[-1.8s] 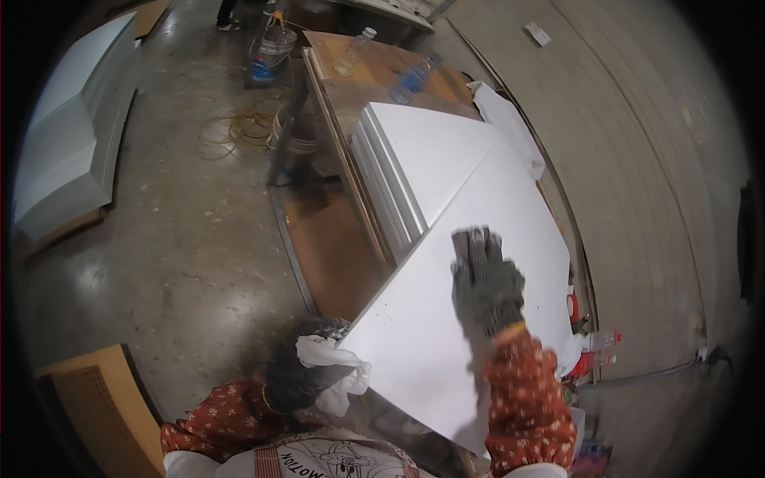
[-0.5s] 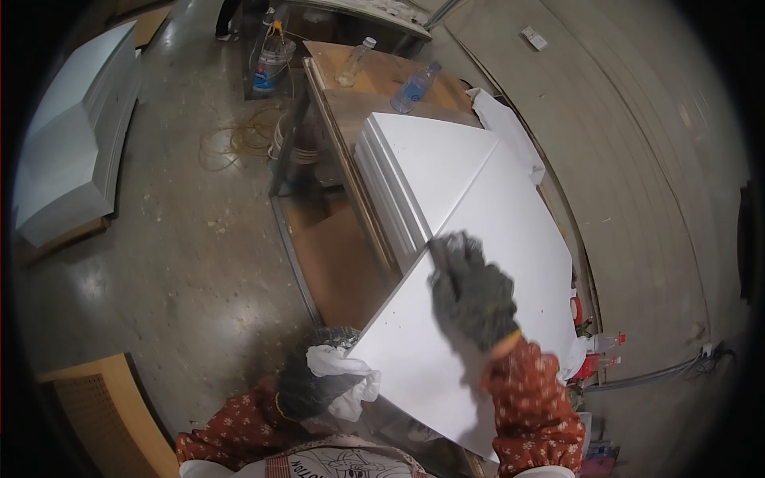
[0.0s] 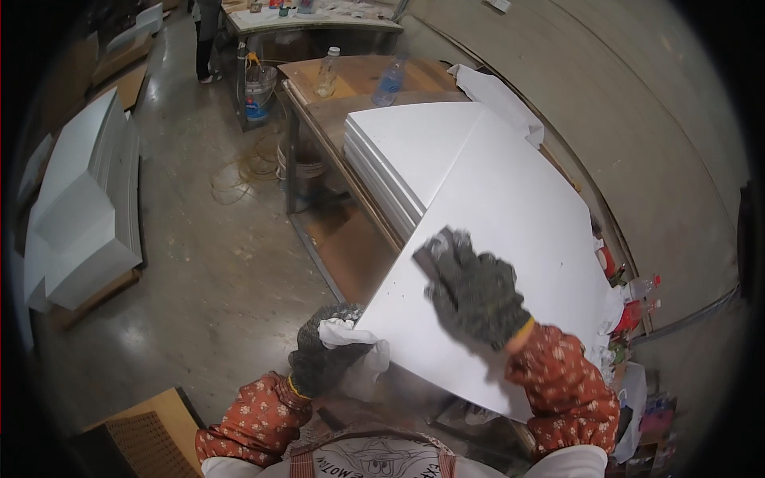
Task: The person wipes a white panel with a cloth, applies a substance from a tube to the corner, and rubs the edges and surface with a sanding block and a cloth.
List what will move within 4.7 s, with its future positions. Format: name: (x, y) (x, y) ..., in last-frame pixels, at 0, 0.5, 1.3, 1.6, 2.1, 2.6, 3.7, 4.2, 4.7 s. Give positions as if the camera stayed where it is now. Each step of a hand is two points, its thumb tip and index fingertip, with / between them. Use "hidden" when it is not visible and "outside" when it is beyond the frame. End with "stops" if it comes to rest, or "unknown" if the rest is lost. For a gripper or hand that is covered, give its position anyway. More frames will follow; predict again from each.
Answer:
large white panel: (490, 257) (501, 269) (526, 294) (559, 307) (563, 300) (535, 287) (537, 293) (525, 301) (525, 301)
dark sanding block: (433, 255) (566, 284) (623, 428) (628, 411) (630, 421) (629, 377) (618, 425) (616, 426) (614, 420)
white cloth: (356, 349) (409, 290) (570, 321) (602, 399) (606, 394) (594, 330) (598, 341) (580, 376) (582, 414)
left hand: (366, 343)/(366, 333) (384, 228)/(413, 265) (567, 329)/(580, 305) (591, 413)/(612, 394) (602, 399)/(617, 382) (595, 336)/(597, 316) (598, 349)/(601, 329) (576, 380)/(586, 366) (596, 423)/(609, 410)
right hand: (440, 283)/(434, 249) (559, 304)/(573, 272) (606, 440)/(617, 433) (611, 425)/(622, 417) (614, 429)/(627, 419) (620, 386)/(627, 374) (603, 440)/(611, 426) (600, 438)/(611, 426) (603, 423)/(615, 411)

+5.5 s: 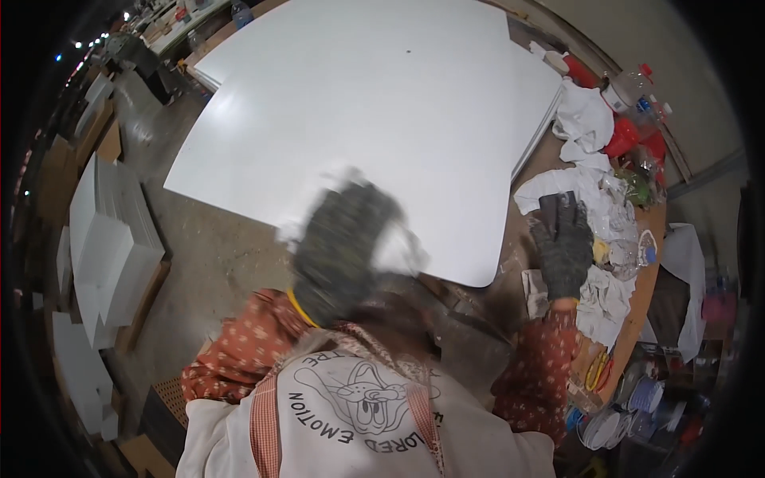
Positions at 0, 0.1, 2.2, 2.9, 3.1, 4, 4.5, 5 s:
large white panel: (365, 119) (365, 119) outside (366, 86) (357, 83) (389, 88) stops
white cloth: (385, 241) (401, 251) hidden (177, 164) (162, 145) (354, 20) (255, 19) (499, 146)
left hand: (383, 252)/(367, 194) (409, 282)/(403, 220) unknown

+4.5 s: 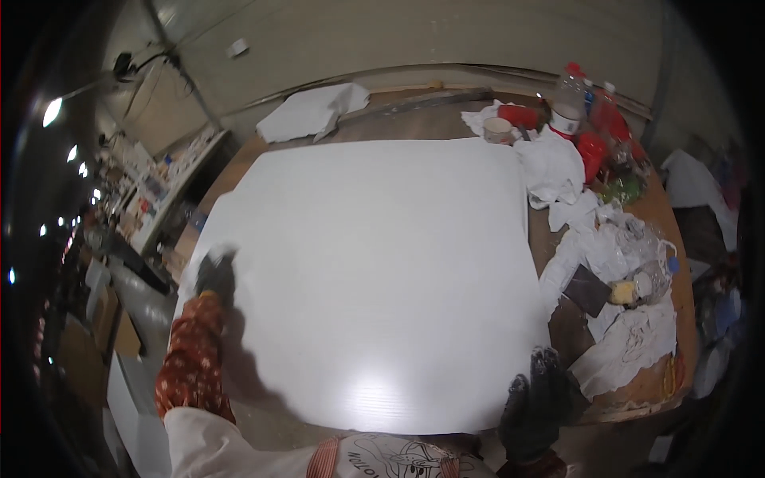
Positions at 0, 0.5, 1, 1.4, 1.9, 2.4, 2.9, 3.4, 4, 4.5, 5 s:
large white panel: (371, 263) (371, 263) (371, 263) (371, 263) (371, 263) (371, 263) (371, 263) (371, 263) (371, 263) (292, 278) (278, 288)
white cloth: (213, 261) (503, 274) (476, 315) (451, 298) (593, 257) stops
stained beige cloth: (622, 353) (622, 353) (622, 353) (622, 353) (619, 355) (492, 247) (532, 173) (329, 278) (296, 246) (436, 180) (222, 249)
left hand: (235, 252)/(226, 247) (522, 344)/(538, 279) (409, 305)/(412, 261) (422, 294)/(430, 274) (540, 289)/(552, 231) (325, 256)/(320, 248) (315, 262)/(310, 252) (316, 271)/(305, 251) (291, 284)/(284, 276) (169, 358)/(167, 354) (163, 346)/(166, 344)
right hand: (530, 382)/(548, 355) (516, 387)/(557, 318) (473, 347)/(476, 273) (568, 273)/(585, 235) (635, 343)/(649, 339) (478, 308)/(486, 266) (540, 159)/(541, 143) (331, 232)/(318, 209) (282, 242)/(276, 223) (418, 189)/(419, 174) (204, 232)/(207, 217)

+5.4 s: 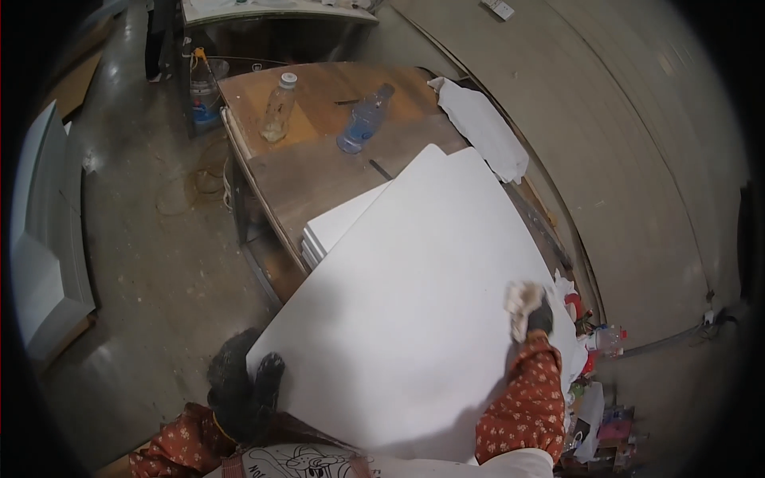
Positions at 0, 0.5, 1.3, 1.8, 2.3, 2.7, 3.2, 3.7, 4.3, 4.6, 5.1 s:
large white panel: (418, 305) (421, 309) (424, 290) (439, 302) (446, 308) (446, 308) (511, 355) (551, 373) stops
dark sanding block: (554, 426) (554, 426) (554, 426) (554, 426) (554, 426) (554, 426) (554, 426) (554, 426) (553, 425) (561, 440) (576, 400)
stained beige cloth: (524, 306) (512, 306) (308, 291) (266, 340) (251, 389) (439, 321) (495, 300) (593, 429) (586, 386) (583, 386) (586, 403)
left hand: (268, 361)/(257, 340) (283, 371)/(267, 337) (291, 349)/(281, 319) (288, 366)/(260, 315) (204, 388)/(161, 345) (431, 415)/(466, 358) (474, 251)/(479, 225) (569, 432)/(586, 406) (568, 357)/(575, 339) (566, 358)/(570, 339) (565, 381)/(573, 366)
right hand: (513, 291)/(517, 282) (515, 303)/(522, 293) (363, 300)/(359, 262) (310, 313)/(304, 274) (296, 380)/(274, 368) (412, 376)/(441, 330) (571, 465)/(577, 461) (567, 440)/(576, 437) (565, 433)/(573, 429) (578, 446)/(583, 439) (587, 411)/(594, 402)

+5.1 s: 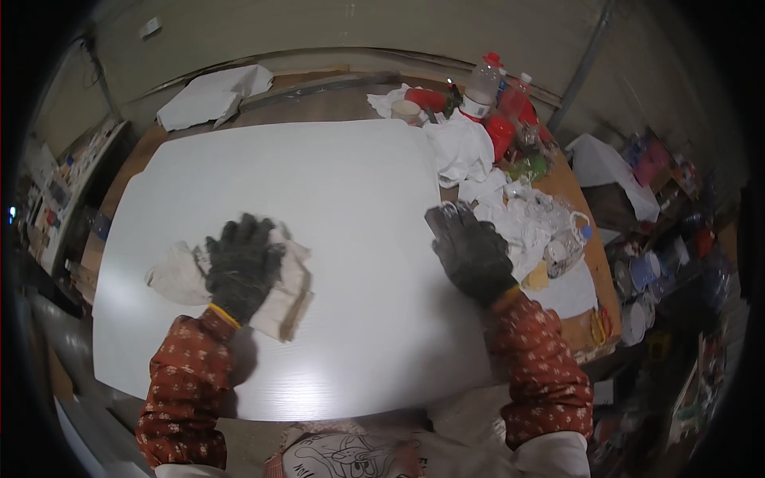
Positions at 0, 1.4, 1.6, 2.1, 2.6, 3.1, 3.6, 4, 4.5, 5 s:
dark sanding block: (443, 222) (452, 236) (419, 163) (445, 185) (414, 168) (470, 317) (420, 177) (424, 163) (414, 162) (479, 353)
stained beige cloth: (251, 281) (292, 274) (285, 275) (299, 269) (297, 286) (320, 283) (305, 278) (305, 273) (303, 287) (309, 293)
left hand: (271, 253)/(261, 223) (366, 272)/(357, 240) (362, 278)/(350, 243) (365, 281)/(354, 247) (373, 279)/(368, 242) (369, 274)/(368, 238) (369, 276)/(364, 240) (375, 275)/(371, 240) (372, 287)/(371, 253) (367, 279)/(367, 244)
right hand: (431, 240)/(433, 212) (438, 248)/(442, 218) (409, 176)/(403, 160) (419, 199)/(423, 183) (417, 187)/(410, 165) (473, 337)/(463, 304) (420, 196)/(411, 179) (423, 186)/(417, 167) (413, 178)/(408, 162) (481, 369)/(478, 343)

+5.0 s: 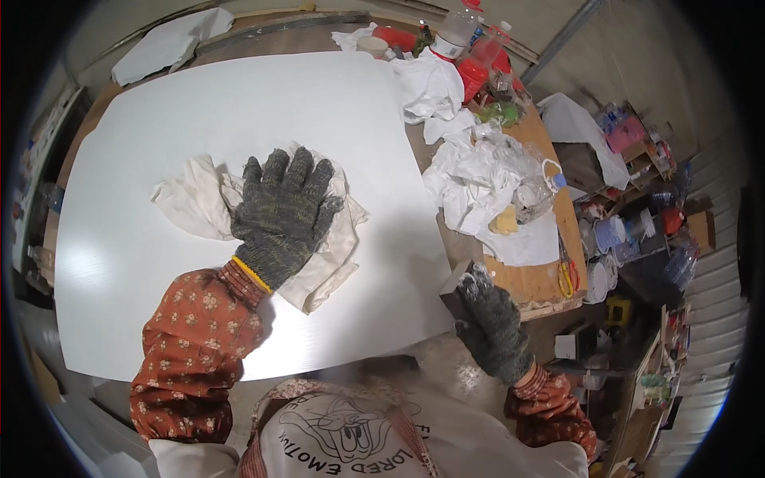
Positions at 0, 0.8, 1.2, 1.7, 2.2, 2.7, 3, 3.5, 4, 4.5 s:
large white panel: (245, 197) (285, 203) stops
dark sanding block: (458, 290) (501, 291) (494, 315) (475, 340) (511, 314) (501, 332) (503, 307) (502, 304) (537, 300) (522, 275)
stained beige cloth: (261, 221) (316, 222) (316, 235) (309, 228) (308, 230) (300, 238) (310, 229) (315, 223) (322, 232) (322, 226)
left hand: (327, 201)/(326, 160) (349, 192)/(355, 155) (340, 201)/(345, 167) (349, 192)/(349, 156) (349, 202)/(348, 168) (335, 206)/(335, 172) (344, 192)/(347, 157) (347, 193)/(353, 159) (351, 196)/(357, 163) (349, 188)/(354, 157)
right hand: (463, 309)/(460, 277) (505, 329)/(516, 296) (490, 338)/(500, 314) (462, 356)/(476, 340) (500, 331)/(512, 314) (497, 349)/(510, 325) (495, 335)/(510, 309) (503, 325)/(504, 303) (535, 320)/(533, 308) (516, 310)/(534, 287)

